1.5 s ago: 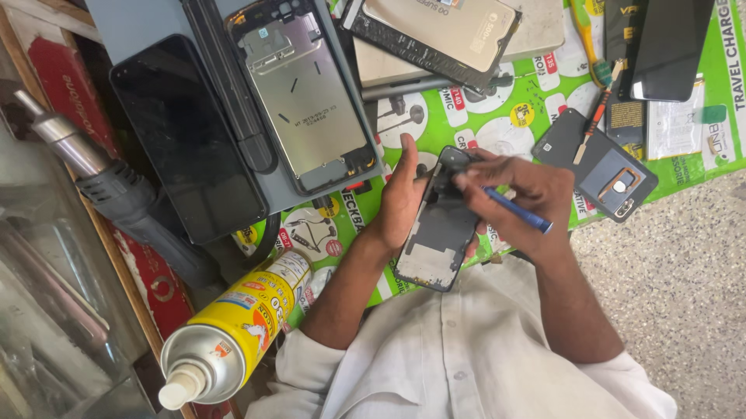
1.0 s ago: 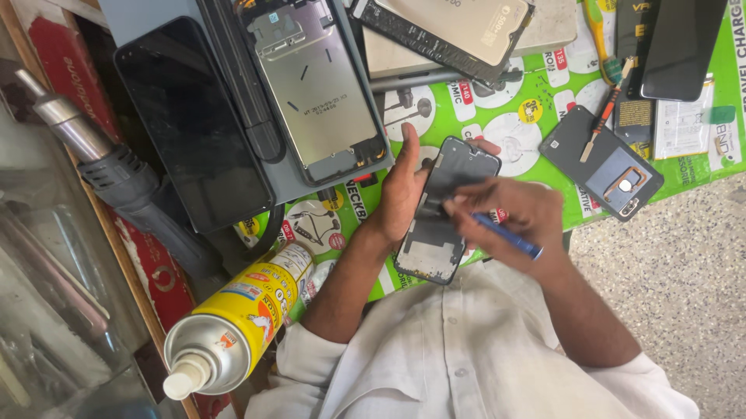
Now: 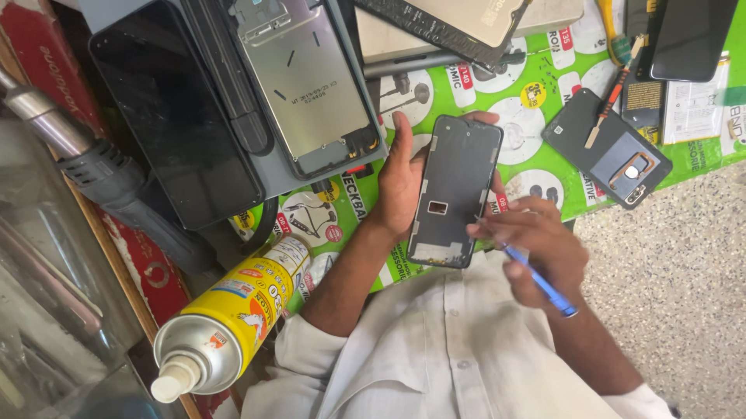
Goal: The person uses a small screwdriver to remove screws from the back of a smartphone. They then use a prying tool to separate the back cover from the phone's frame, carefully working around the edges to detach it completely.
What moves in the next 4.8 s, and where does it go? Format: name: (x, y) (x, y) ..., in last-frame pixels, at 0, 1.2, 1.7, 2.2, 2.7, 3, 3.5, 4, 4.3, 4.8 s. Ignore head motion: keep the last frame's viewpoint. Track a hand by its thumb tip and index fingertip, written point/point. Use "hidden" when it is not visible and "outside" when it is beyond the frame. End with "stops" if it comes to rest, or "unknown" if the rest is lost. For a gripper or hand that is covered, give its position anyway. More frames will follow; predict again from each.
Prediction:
disassembled smartphone frame: (455, 192) (445, 211) (442, 210) (443, 204) (439, 194) (441, 192) (441, 185) stops
small blue screwdriver: (532, 272) (500, 234) (496, 242) (473, 267) (454, 299) (460, 290) (479, 289) (448, 318) (471, 326) (453, 318)
left hand: (392, 110)/(493, 124) (408, 114)/(496, 156) (409, 114)/(500, 155) (409, 109)/(492, 148) (410, 106)/(488, 149) (417, 108)/(491, 151) (402, 107)/(478, 129) (400, 107)/(477, 124) stops
right hand: (504, 254)/(498, 241) (454, 206)/(462, 196) (443, 211)/(456, 206) (426, 228)/(427, 223) (399, 261)/(401, 259) (402, 270)/(405, 263) (409, 267)/(436, 254) (399, 260)/(408, 272) (409, 280)/(422, 292) (416, 259)/(415, 276)

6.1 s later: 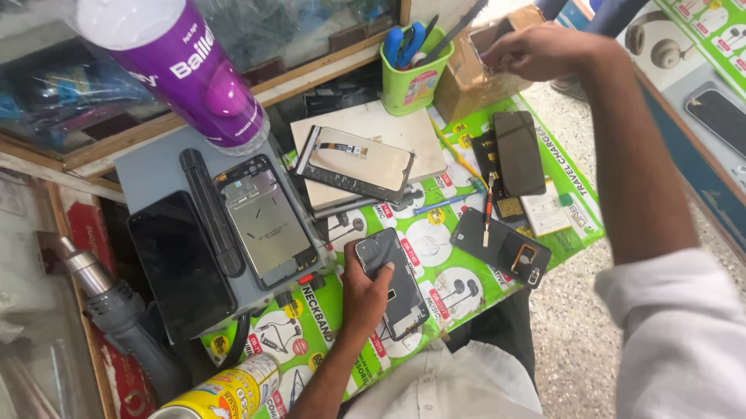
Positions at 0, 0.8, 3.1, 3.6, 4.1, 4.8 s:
disassembled smartphone frame: (392, 283) (387, 279) (354, 290) (355, 288) (352, 294) (388, 279)
brown cardboard box: (490, 68) (507, 98) hidden (501, 103) stops
left hand: (387, 264)/(374, 243) (382, 263)/(373, 241) (322, 237)/(400, 221) (334, 238)/(401, 222) (338, 255)/(408, 225) (417, 273)/(379, 223)
right hand: (507, 69)/(488, 63) (487, 148)/(485, 136) unknown

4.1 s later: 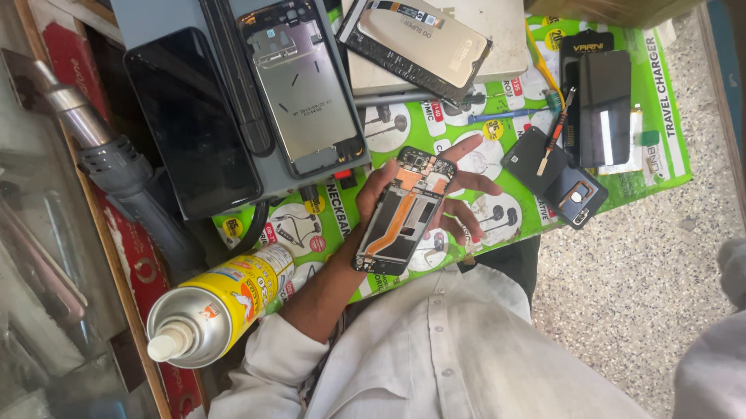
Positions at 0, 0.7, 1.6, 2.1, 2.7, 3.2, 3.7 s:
disassembled smartphone frame: (404, 212) (437, 203) (439, 226) stops
glue tube: hidden hidden (483, 161) (474, 178) (466, 149) (467, 151) (467, 157)
blue glue tube cap: hidden hidden (525, 136) (546, 137) (569, 84) stops
left hand: (395, 162)/(475, 143) (466, 203)/(436, 137) (493, 176)/(491, 118) (480, 171)/(508, 145) (466, 155)/(458, 124) (472, 162)/(451, 124) (462, 145)/(455, 103)

